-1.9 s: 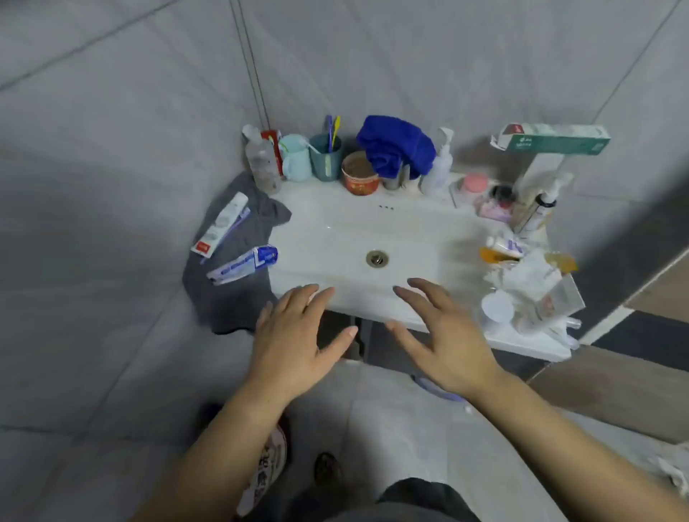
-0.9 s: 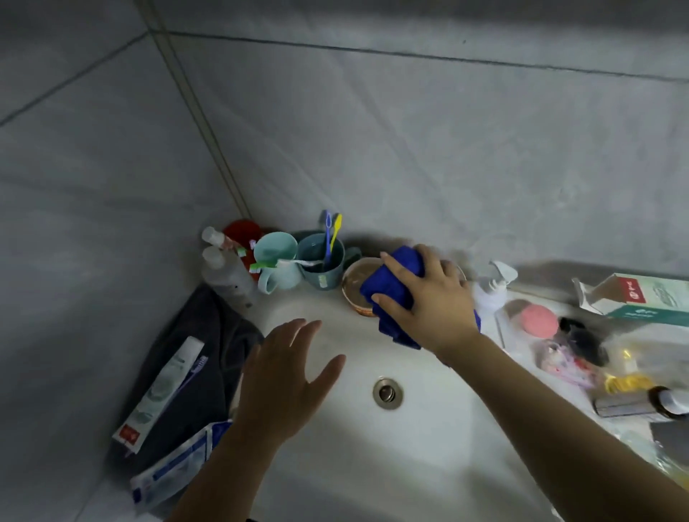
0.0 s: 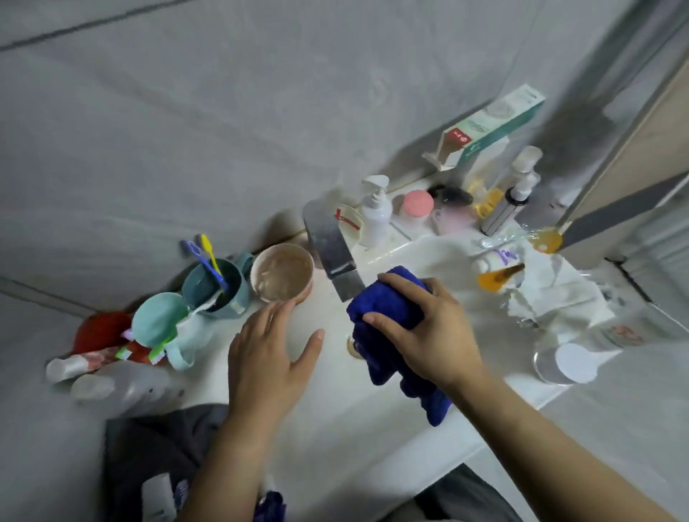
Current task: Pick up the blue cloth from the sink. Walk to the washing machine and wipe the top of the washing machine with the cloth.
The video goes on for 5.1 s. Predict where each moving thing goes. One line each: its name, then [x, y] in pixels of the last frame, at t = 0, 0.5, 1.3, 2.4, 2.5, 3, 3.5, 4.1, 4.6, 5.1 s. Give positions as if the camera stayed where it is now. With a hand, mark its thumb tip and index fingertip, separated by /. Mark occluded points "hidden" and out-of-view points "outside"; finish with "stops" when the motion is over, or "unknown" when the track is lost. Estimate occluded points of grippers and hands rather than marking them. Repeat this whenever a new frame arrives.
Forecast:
blue cloth: [390, 328] outside outside outside outside outside outside outside outside outside
left hand: [317, 330]/[295, 301] outside/[651, 375] outside outside outside outside outside outside outside outside
right hand: [367, 315]/[376, 276] outside outside outside outside outside outside outside outside outside

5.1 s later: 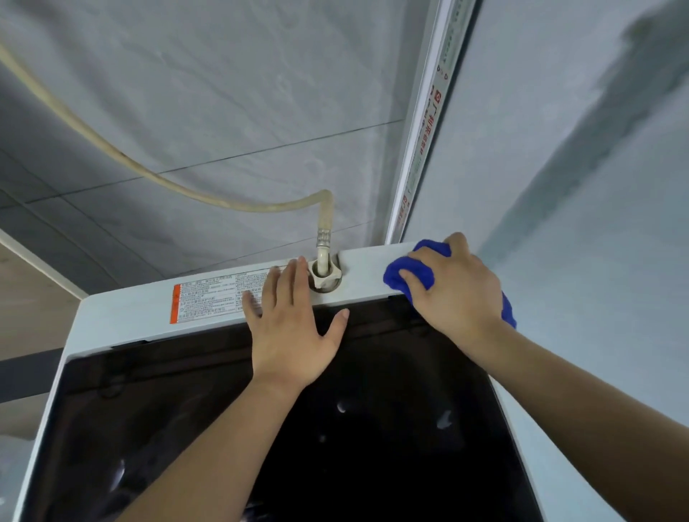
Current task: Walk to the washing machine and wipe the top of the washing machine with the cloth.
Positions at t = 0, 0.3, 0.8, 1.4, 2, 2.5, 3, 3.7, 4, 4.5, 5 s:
blue cloth: [418, 271] [398, 275] [359, 249] [373, 284] [261, 290] [253, 266] [217, 300] [169, 313] [154, 284] [123, 331] [109, 327]
left hand: [343, 306]/[297, 254] [343, 306]/[297, 254] [341, 303]/[297, 253] [342, 305]/[299, 254] [202, 330]/[199, 283] [164, 325]/[167, 285] [147, 327]/[156, 290] [105, 351]/[79, 317] [100, 350]/[75, 315] [67, 372]/[43, 339] [53, 393]/[40, 362]
right hand: [411, 266]/[417, 250] [391, 271]/[401, 255] [350, 247]/[360, 232] [367, 283]/[370, 258] [242, 291]/[258, 250] [243, 254]/[272, 240] [205, 299]/[232, 278] [155, 305]/[182, 284] [140, 279]/[167, 260] [106, 330]/[134, 307] [86, 321]/[114, 297]

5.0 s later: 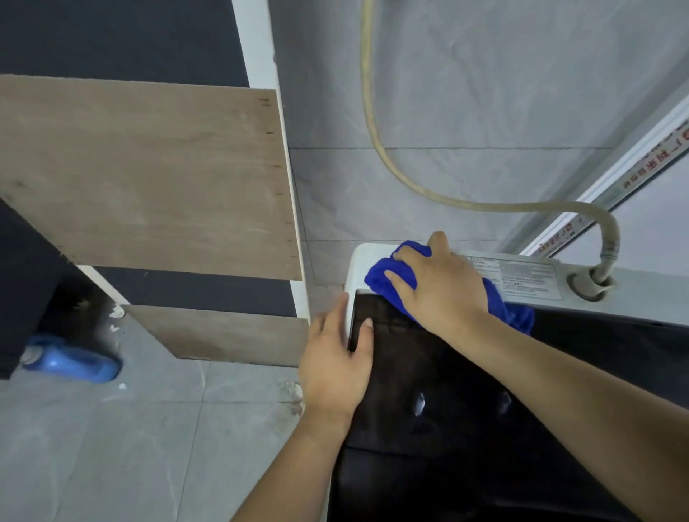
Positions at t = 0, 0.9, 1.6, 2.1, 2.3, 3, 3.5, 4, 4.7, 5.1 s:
blue cloth: [403, 276] [419, 253] [479, 264] outside outside outside outside outside outside outside
left hand: [365, 317]/[345, 288] [384, 324]/[376, 293] [406, 314]/[391, 276] [525, 373]/[502, 323] outside outside outside outside/[673, 319] outside/[677, 319] outside/[676, 413]
right hand: [395, 265]/[404, 250] [411, 248]/[421, 227] [469, 255]/[483, 240] outside outside outside outside outside outside outside

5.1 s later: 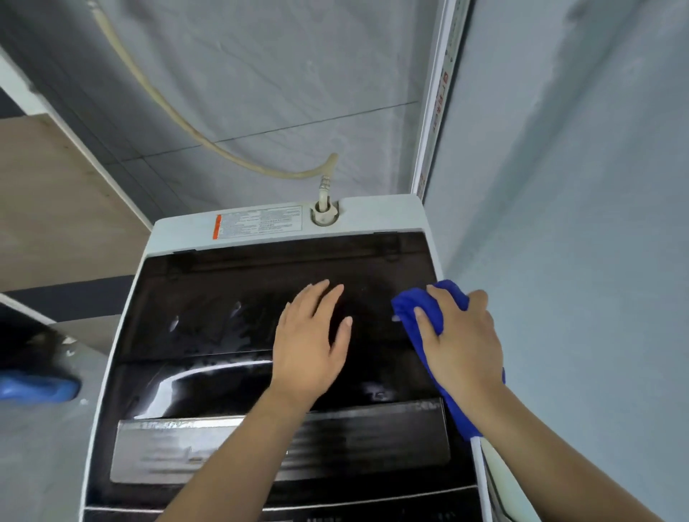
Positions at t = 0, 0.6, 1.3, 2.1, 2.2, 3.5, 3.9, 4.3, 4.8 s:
blue cloth: [426, 314] [395, 305] [371, 327] [333, 320] [332, 319] [294, 285] [306, 303] [270, 294] [228, 294]
left hand: [346, 317]/[336, 288] [320, 347]/[307, 316] [268, 385]/[266, 353] [269, 400]/[263, 357] [269, 400]/[263, 357] [268, 400]/[262, 357] [269, 402]/[263, 359] [138, 348]/[129, 321] [137, 341]/[122, 317]
right hand: [422, 307]/[431, 284] [390, 296]/[403, 276] [367, 324]/[379, 296] [326, 311]/[341, 286] [323, 313]/[338, 288] [283, 281]/[296, 258] [297, 298]/[316, 274] [259, 288]/[285, 270] [216, 285]/[244, 269]

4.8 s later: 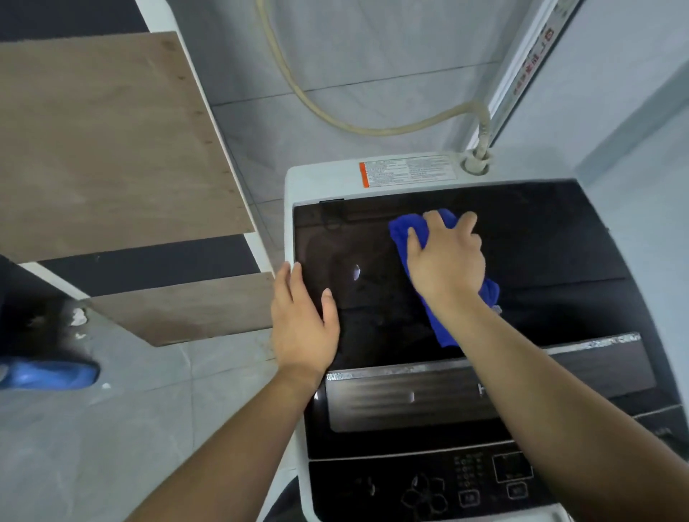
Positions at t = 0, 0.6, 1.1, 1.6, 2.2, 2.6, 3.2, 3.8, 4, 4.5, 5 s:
blue cloth: [418, 239] [389, 268] [377, 234] [394, 250] [346, 248] [327, 217] [285, 220] [326, 249] [330, 270] [317, 307] [360, 337]
left hand: [324, 290]/[296, 266] [324, 291]/[298, 265] [327, 290]/[297, 264] [326, 290]/[297, 263] [314, 300]/[295, 269] [314, 298]/[296, 267] [300, 324]/[284, 300] [297, 322]/[285, 299] [299, 324]/[285, 301] [305, 378]/[287, 346] [304, 378]/[287, 348]
right hand: [414, 228]/[431, 213] [382, 264]/[392, 238] [372, 228]/[381, 207] [390, 241]/[399, 218] [342, 246]/[355, 222] [325, 214]/[336, 195] [284, 216]/[293, 199] [322, 248]/[324, 224] [326, 274]/[325, 245] [315, 311]/[314, 278] [360, 346]/[353, 313]

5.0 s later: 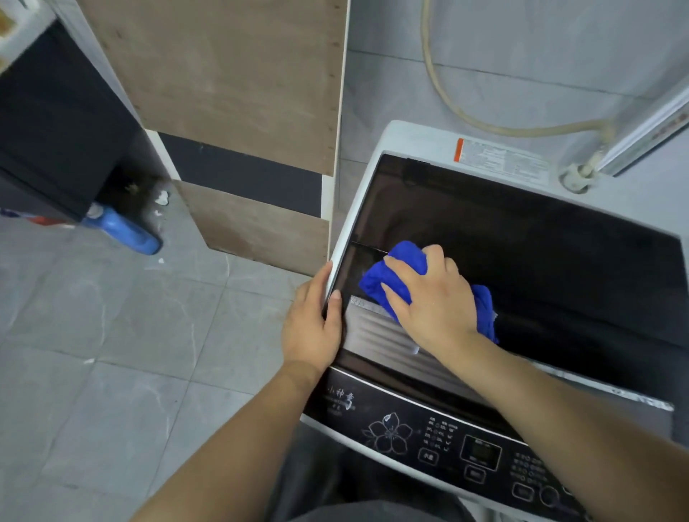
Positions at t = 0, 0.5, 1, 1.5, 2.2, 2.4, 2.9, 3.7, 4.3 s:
blue cloth: [394, 282] [370, 274] [382, 221] [425, 218] [435, 231] [444, 234] [398, 283] [431, 253] [411, 344]
left hand: [333, 292]/[329, 263] [327, 307]/[324, 282] [335, 277]/[336, 246] [358, 242]/[376, 209] [369, 228]/[396, 216] [367, 229]/[398, 231] [376, 233]/[409, 240] [385, 224]/[421, 218] [394, 282]/[428, 290]
right hand: [390, 289]/[396, 259] [365, 277]/[373, 248] [375, 218]/[392, 197] [423, 207]/[450, 204] [434, 217]/[464, 216] [451, 218]/[488, 228] [395, 274]/[414, 301] [429, 245]/[441, 264] [416, 339]/[418, 366]

